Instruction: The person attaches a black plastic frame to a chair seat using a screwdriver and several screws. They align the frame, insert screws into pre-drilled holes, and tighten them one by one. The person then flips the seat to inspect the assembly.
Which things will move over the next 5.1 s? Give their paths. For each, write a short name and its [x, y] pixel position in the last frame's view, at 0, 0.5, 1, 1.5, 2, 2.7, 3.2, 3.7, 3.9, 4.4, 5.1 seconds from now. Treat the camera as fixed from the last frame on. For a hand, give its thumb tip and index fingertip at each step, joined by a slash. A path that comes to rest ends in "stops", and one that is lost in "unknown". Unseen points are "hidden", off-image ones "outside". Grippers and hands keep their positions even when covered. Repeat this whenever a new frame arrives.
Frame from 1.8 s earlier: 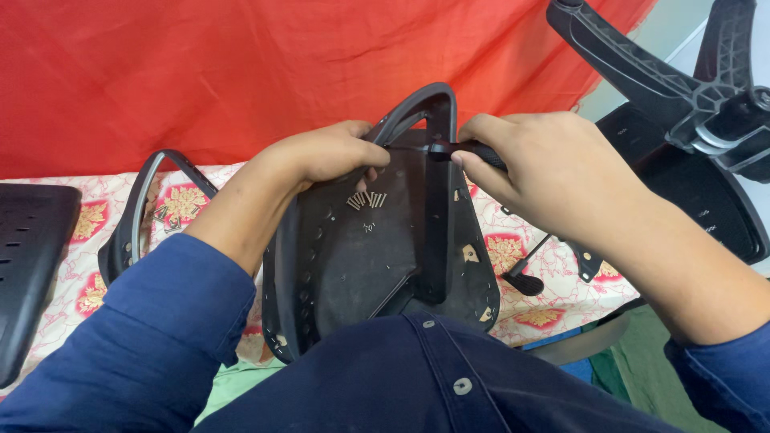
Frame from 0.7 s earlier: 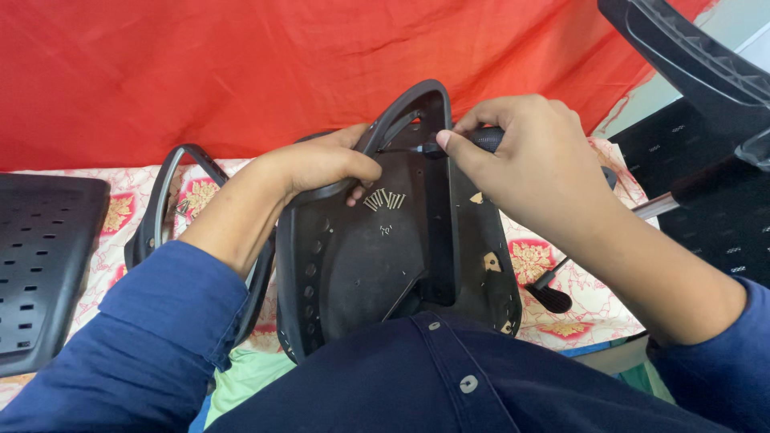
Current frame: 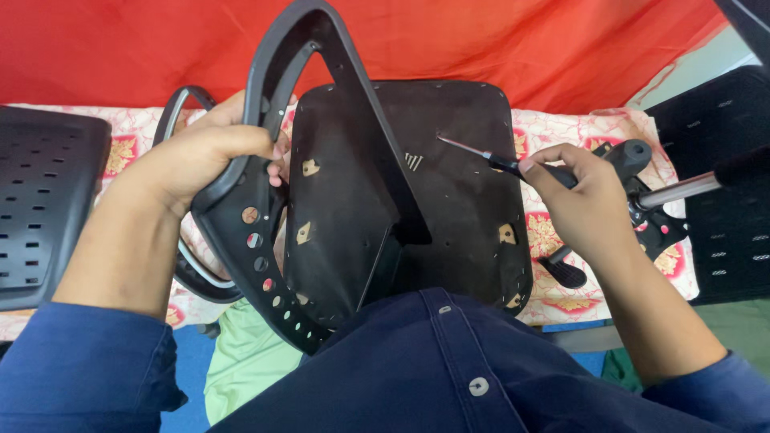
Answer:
black plastic armrest frame: [378, 144] [371, 160] [416, 163] [418, 158] [413, 159] [423, 156] [432, 164] stops
black-handled screwdriver: [508, 165] [512, 191] [527, 187] [530, 170] [526, 181] [542, 113] [470, 142] [476, 144] [471, 146] [474, 144] [496, 134]
small metal screw: [439, 135] hidden hidden hidden hidden [444, 29] [356, 70] [365, 73] [363, 78] [366, 76] [379, 76]
left hand: [273, 151]/[291, 128] [271, 163]/[292, 136] [330, 154]/[346, 128] [331, 148]/[350, 118] [325, 143]/[337, 126] [355, 132]/[354, 31] [364, 112]/[380, 73] [357, 83]/[373, 81] [367, 90]/[376, 86] [372, 95]/[380, 88] [363, 85]/[371, 93]
right hand: [524, 168]/[527, 163] [518, 193]/[531, 194] [537, 196]/[550, 195] [544, 182]/[556, 180] [529, 186]/[541, 184] [594, 137]/[571, 132] [516, 152]/[495, 151] [522, 151]/[499, 150] [518, 155]/[495, 156] [522, 155]/[498, 155] [539, 148]/[520, 134]

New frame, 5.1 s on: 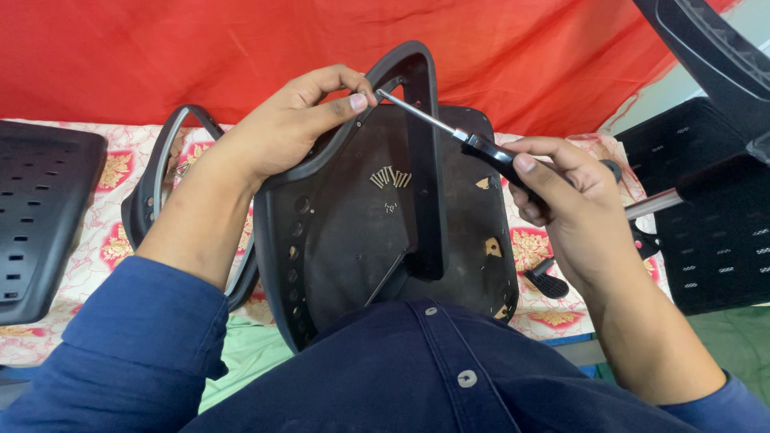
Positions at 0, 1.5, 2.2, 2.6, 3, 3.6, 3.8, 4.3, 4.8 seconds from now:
black-handled screwdriver: [484, 148] [490, 108] [494, 104] [497, 63] [487, 75] [487, 92] [485, 111] [491, 109] [495, 29]
small metal screw: [378, 94] [370, 101] [374, 107] [382, 107] [370, 106] [360, 69] [368, 84] [370, 90] [377, 92]
left hand: [363, 101]/[370, 109] [374, 111]/[371, 112] [377, 117]/[373, 117] [388, 122]/[382, 119] [384, 125]/[400, 102] [372, 104]/[383, 110] [372, 97]/[384, 115] [375, 99]/[384, 118] [381, 103]/[390, 119]
right hand: [522, 160]/[505, 148] [533, 106]/[530, 99] [538, 101]/[537, 93] [538, 67]/[563, 20] [523, 75]/[551, 41] [534, 102]/[541, 83] [530, 127]/[534, 109] [528, 129]/[537, 99] [562, 28]/[568, 20]

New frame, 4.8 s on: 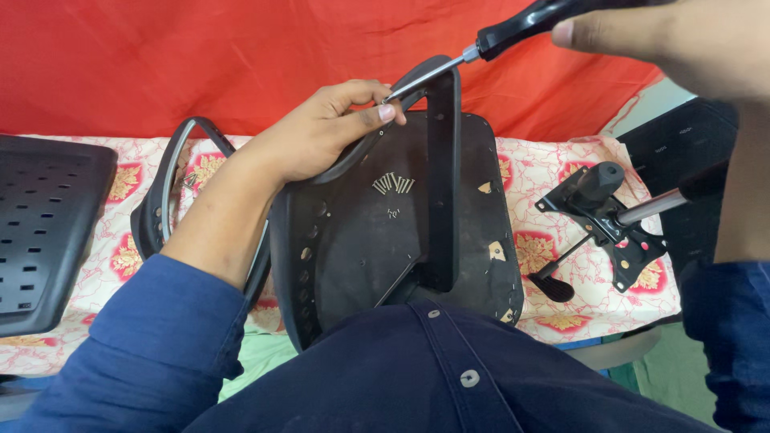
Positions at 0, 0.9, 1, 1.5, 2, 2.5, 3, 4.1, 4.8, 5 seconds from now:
black plastic armrest frame: [443, 185] [446, 189] [445, 189] [444, 189] [445, 190] [441, 187] [432, 182] [422, 184] stops
black-handled screwdriver: [499, 38] [480, 29] [476, 28] [476, 32] [476, 33] [478, 41] [520, 20] [481, 91] [480, 90] [479, 81]
small metal screw: [385, 101] [398, 110] [397, 110] [395, 110] [393, 108] [389, 109] [402, 76] [393, 83] stops
left hand: [389, 112]/[398, 127] [406, 122]/[404, 129] [407, 122]/[403, 131] [404, 121]/[401, 127] [403, 120]/[401, 128] [403, 123]/[398, 126] [383, 139]/[403, 85] [353, 89]/[357, 107] [360, 92]/[354, 104] [361, 92]/[353, 102]
right hand: [565, 37]/[572, 29] [562, 8]/[579, 30] [563, 8]/[583, 31] [553, 11]/[550, 27] [564, 31]/[562, 29] [556, 54]/[548, 35] [607, 51]/[609, 40] [519, 119]/[514, 93] [516, 117]/[510, 89] [518, 99]/[520, 68]

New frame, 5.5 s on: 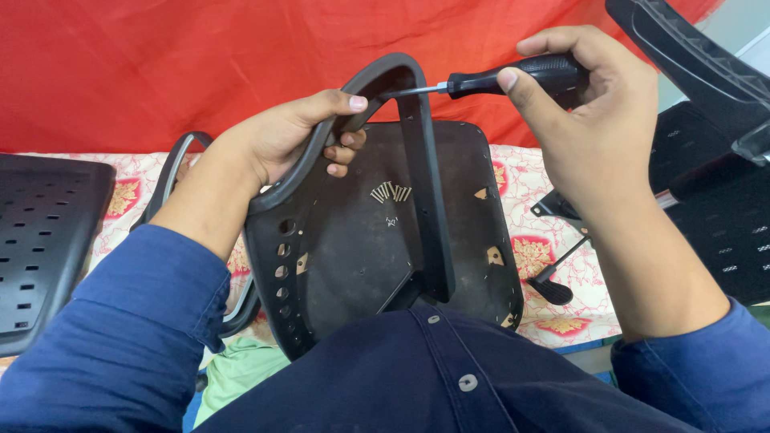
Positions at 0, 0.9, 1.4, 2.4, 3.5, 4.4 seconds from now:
black plastic armrest frame: [423, 190] [362, 194] [359, 210] [387, 194] [405, 184] [413, 169]
black-handled screwdriver: [469, 84] [483, 221] [471, 246] [448, 138] [407, 181] [406, 180]
small metal screw: hidden hidden [421, 254] [331, 119] [332, 110] [333, 97]
left hand: [361, 103]/[348, 117] [261, 131]/[277, 144] [265, 147]/[278, 156] [309, 111]/[323, 112] [328, 101]/[334, 104] [328, 92]/[345, 98]
right hand: [503, 76]/[523, 50] [495, 225]/[503, 218] [484, 242]/[490, 232] [501, 136]/[499, 126] [451, 187]/[441, 200] [446, 190]/[431, 196]

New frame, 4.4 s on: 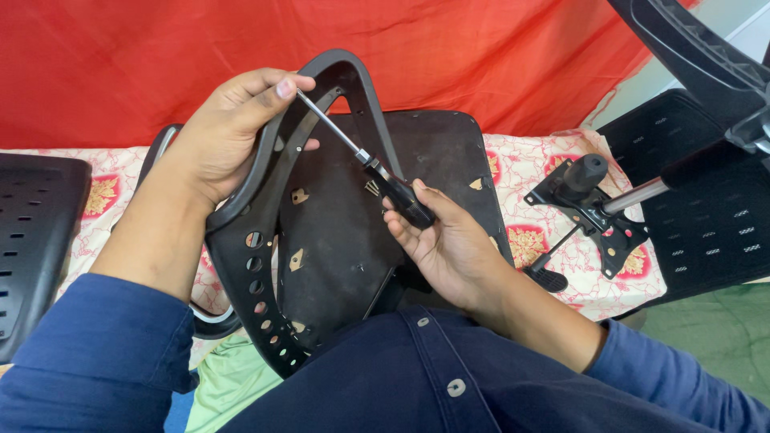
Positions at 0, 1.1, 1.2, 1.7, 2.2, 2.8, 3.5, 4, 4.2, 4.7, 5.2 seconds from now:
black plastic armrest frame: [385, 162] [378, 174] [378, 175] [381, 187] [383, 185] [392, 187] [393, 188] [395, 190] [395, 190] [395, 187] [402, 191]
black-handled screwdriver: [379, 174] [338, 179] [338, 177] [385, 135] [461, 92] [438, 72] [415, 77] [413, 72] [406, 73] [409, 69] [425, 54]
small metal screw: [296, 89] [273, 79] [272, 76] [280, 39] [349, 108] [348, 99] [339, 100] [342, 102] [339, 102] [340, 102] [355, 102]
left hand: [289, 83]/[309, 89] [258, 74]/[295, 74] [261, 76]/[299, 73] [274, 102]/[283, 45] [281, 104]/[300, 64] [300, 107]/[318, 75] [302, 105]/[321, 74] [312, 113]/[328, 78] [313, 112]/[329, 78] [317, 108]/[330, 78] [334, 117]/[344, 80]
right hand: [421, 183]/[406, 189] [365, 206]/[358, 214] [364, 205]/[359, 213] [421, 160]/[408, 157] [514, 69]/[515, 94] [475, 48]/[487, 64] [434, 56]/[454, 59] [423, 42]/[434, 39] [425, 19]/[432, 46] [517, 19]/[455, 40] outside/[493, 9]

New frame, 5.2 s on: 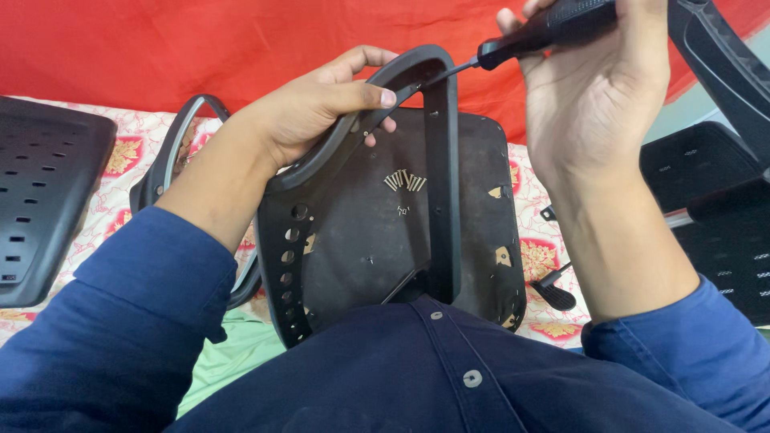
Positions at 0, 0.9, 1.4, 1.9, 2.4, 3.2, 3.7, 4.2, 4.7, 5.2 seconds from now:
black plastic armrest frame: [443, 184] [436, 183] [443, 186] [436, 184] [441, 181] [449, 187] [450, 177] [458, 178] [477, 189] [474, 187]
black-handled screwdriver: [502, 48] [503, 60] [519, 56] [506, 53] [520, 80] [524, 104] [536, 82] [557, 79] [599, 90] [561, 111]
small metal screw: [420, 87] [415, 85] [425, 91] [417, 89] [424, 86] [437, 92] hidden hidden hidden hidden
left hand: [392, 100]/[404, 66] [381, 100]/[392, 66] [394, 111]/[408, 74] [386, 104]/[397, 72] [399, 110]/[407, 69] [421, 116]/[424, 82] [433, 73]/[418, 99] [448, 54]/[436, 93] [477, 78]/[456, 113] [471, 71]/[452, 104]
right hand: outside/[582, 11] outside/[587, 28] outside [653, 3]/[593, 12] [578, 59]/[608, 51] [551, 114]/[595, 82] [570, 130]/[608, 84] [574, 103]/[626, 90] [622, 124]/[672, 87] [569, 135]/[607, 116]

